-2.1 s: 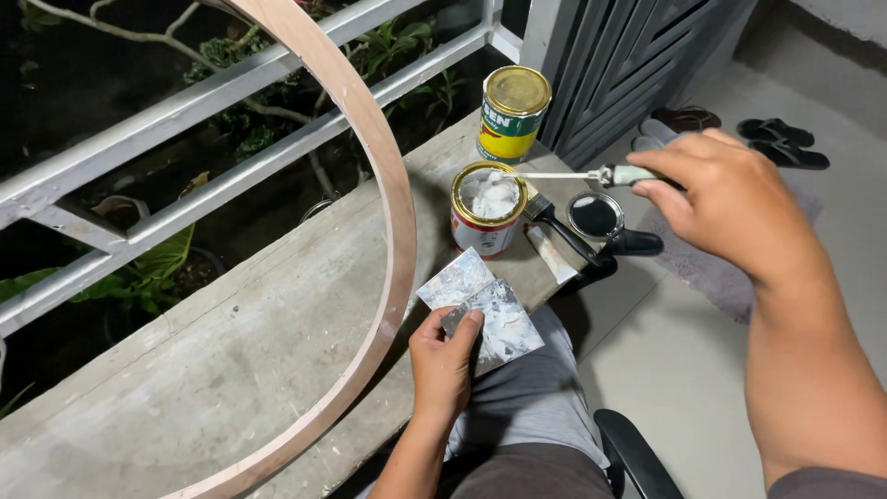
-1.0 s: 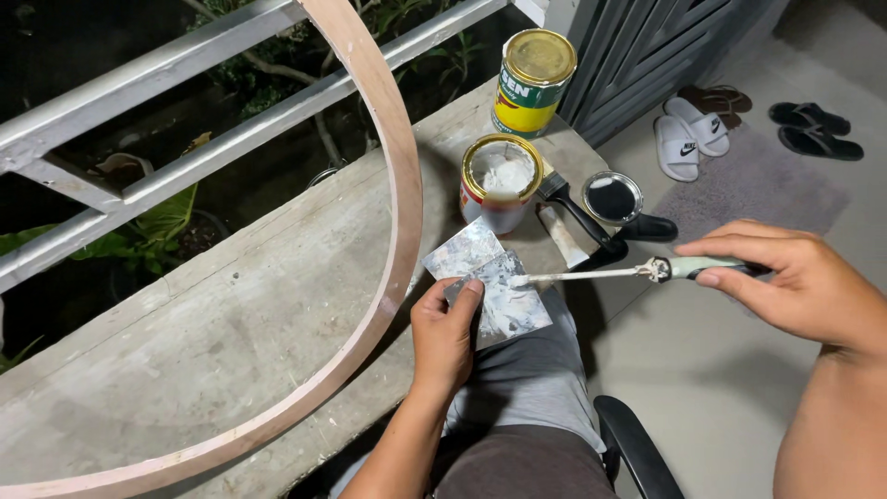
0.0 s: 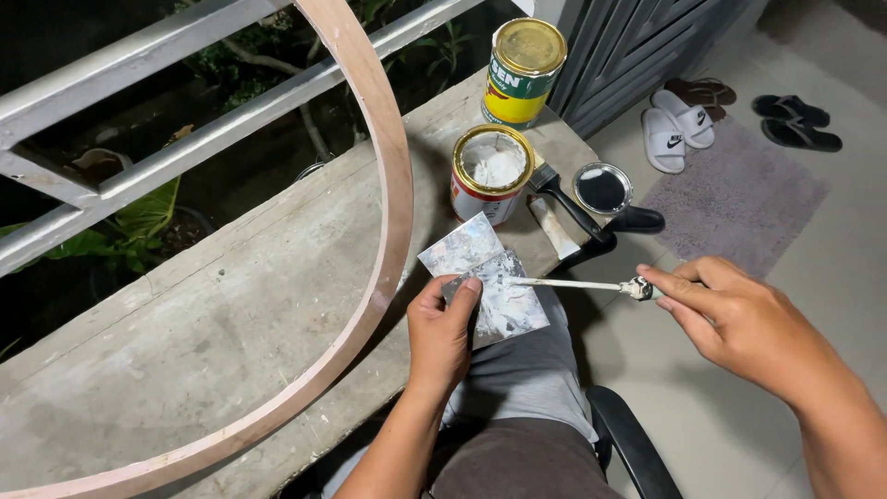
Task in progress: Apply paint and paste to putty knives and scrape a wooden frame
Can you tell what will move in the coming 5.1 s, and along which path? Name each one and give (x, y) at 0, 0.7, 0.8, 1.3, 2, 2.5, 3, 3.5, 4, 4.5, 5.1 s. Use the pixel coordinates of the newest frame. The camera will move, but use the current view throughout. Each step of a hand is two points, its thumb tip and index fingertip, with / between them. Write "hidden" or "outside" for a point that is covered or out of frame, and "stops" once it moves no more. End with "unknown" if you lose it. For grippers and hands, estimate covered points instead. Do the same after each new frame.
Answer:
paint-stained metal putty knives: (484, 279) (483, 282) (486, 285) (490, 284) (494, 303) (490, 298) (489, 280) (482, 290) stops
green-handled screwdriver: (618, 287) (620, 307) (624, 313) (629, 320) (669, 172) (525, 123) (508, 115) stops
round gold can lid: (601, 189) (601, 189) (601, 189) (601, 189) (601, 189) (601, 189) (601, 189) (600, 186) (619, 176) (490, 145) hidden
left hand: (475, 280)/(475, 289) (473, 283)/(473, 293) (475, 284)/(475, 294) (481, 286)/(478, 295) (479, 304)/(475, 311) (477, 298)/(470, 311) (477, 283)/(475, 289) (465, 288)/(465, 290) (467, 288)/(466, 287) (472, 287)/(470, 292) (474, 287)/(468, 293)
right hand: (673, 307)/(642, 273) (669, 324)/(640, 298) (668, 333)/(641, 304) (689, 344)/(643, 318) (683, 208)/(688, 181) (529, 141)/(528, 124) (605, 194)/(597, 181) (639, 187)/(641, 172) (639, 181)/(642, 176) (516, 168)/(509, 163) (445, 184)/(442, 124)

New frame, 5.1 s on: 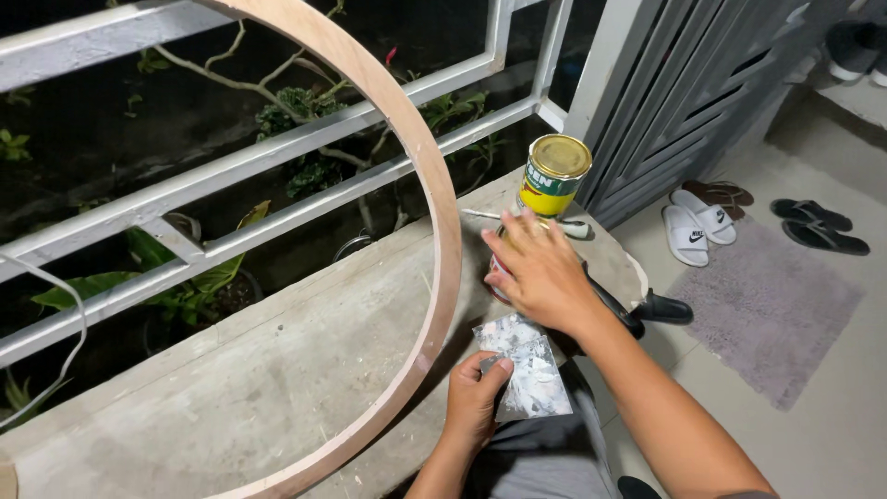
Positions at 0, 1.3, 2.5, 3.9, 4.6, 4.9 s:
paint-stained metal putty knives: (521, 366) (521, 386) outside outside outside outside
white paste tube with red tip: hidden (625, 321) (445, 489) (445, 480) (443, 482) outside
left hand: (509, 362)/(503, 367) (506, 390)/(504, 389) outside outside outside outside
right hand: (493, 267)/(491, 218) (622, 339)/(639, 318) (465, 469)/(437, 463) (455, 475)/(441, 451) (454, 467)/(440, 447) (449, 494)/(430, 474)

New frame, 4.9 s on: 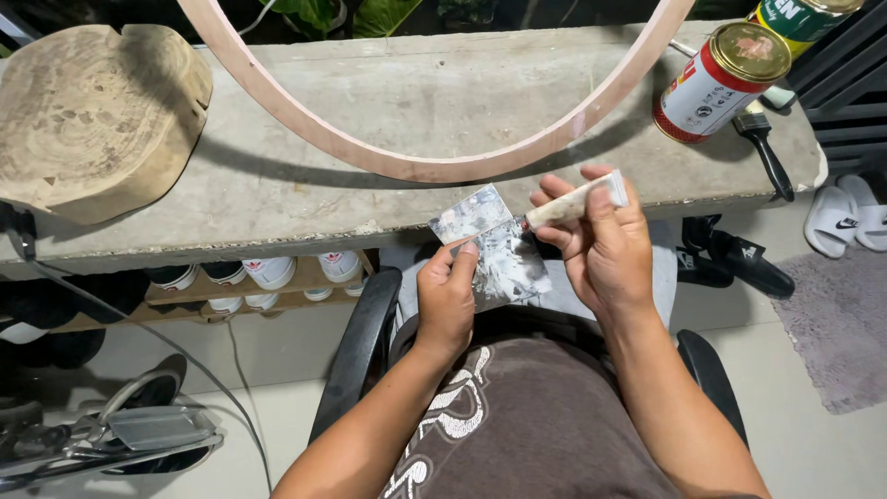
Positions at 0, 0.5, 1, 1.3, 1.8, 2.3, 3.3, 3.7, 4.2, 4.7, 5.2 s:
right hand: (601, 189)/(586, 172) (578, 201)/(570, 178) (581, 199)/(572, 173) (580, 200)/(571, 176) (566, 203)/(569, 183) (556, 213)/(564, 187) stops

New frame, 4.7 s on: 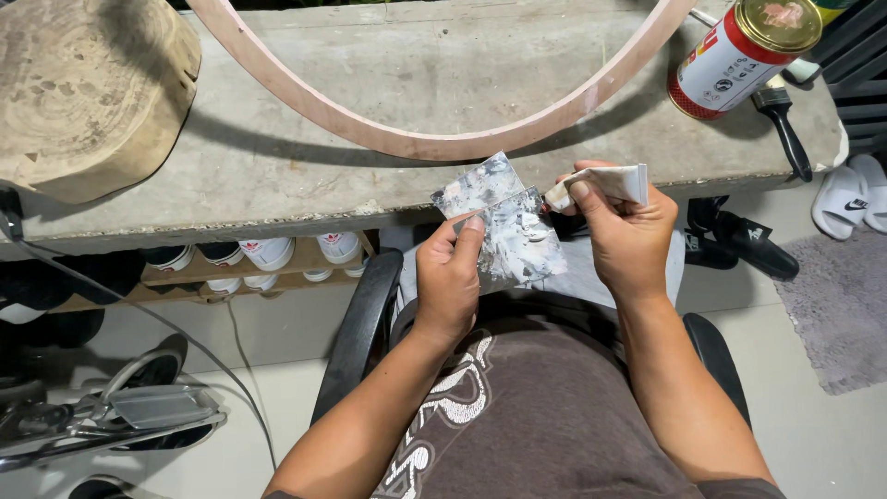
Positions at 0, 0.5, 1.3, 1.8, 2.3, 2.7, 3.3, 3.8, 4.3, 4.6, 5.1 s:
white paste tube with red tip: (596, 187) (588, 191) (598, 187) (595, 189) (593, 192) (624, 170) (597, 175) (589, 176) (589, 185) (587, 192) (612, 175)
left hand: (475, 220)/(484, 214) (472, 220)/(483, 213) (474, 217)/(484, 216) (476, 217)/(486, 218) (476, 216)/(485, 216) (472, 209)/(483, 205) (473, 207)/(494, 202) (478, 210)/(495, 211) (474, 219)/(485, 230) (482, 221)/(489, 235) (468, 208)/(481, 218)
right hand: (569, 183)/(579, 164) (569, 187)/(575, 168) (573, 184)/(582, 166) (572, 185)/(581, 167) (575, 186)/(582, 172) (594, 170)/(599, 157) (582, 179)/(572, 164) (571, 180)/(565, 165) (570, 192)/(574, 172) (566, 194)/(560, 180) (588, 182)/(593, 165)

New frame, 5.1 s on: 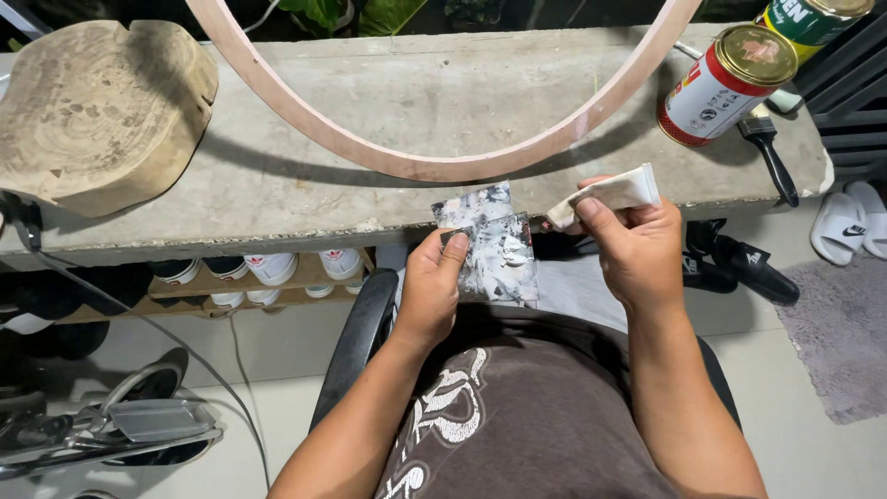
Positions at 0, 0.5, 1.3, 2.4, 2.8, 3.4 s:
paint-stained metal putty knives: (489, 244) (481, 238) (483, 239) (485, 240) (476, 239) (566, 249)
white paste tube with red tip: (600, 197) (570, 208) (603, 191) (570, 208) (599, 192) (724, 169)
left hand: (464, 226)/(476, 236) (453, 229)/(463, 237) (455, 230)/(468, 237) (456, 232)/(468, 238) (447, 234)/(460, 232) (540, 238)/(555, 241)
right hand: (578, 203)/(582, 187) (554, 218)/(556, 202) (595, 192)/(589, 164) (552, 213)/(564, 174) (595, 190)/(604, 168) (735, 163)/(745, 163)

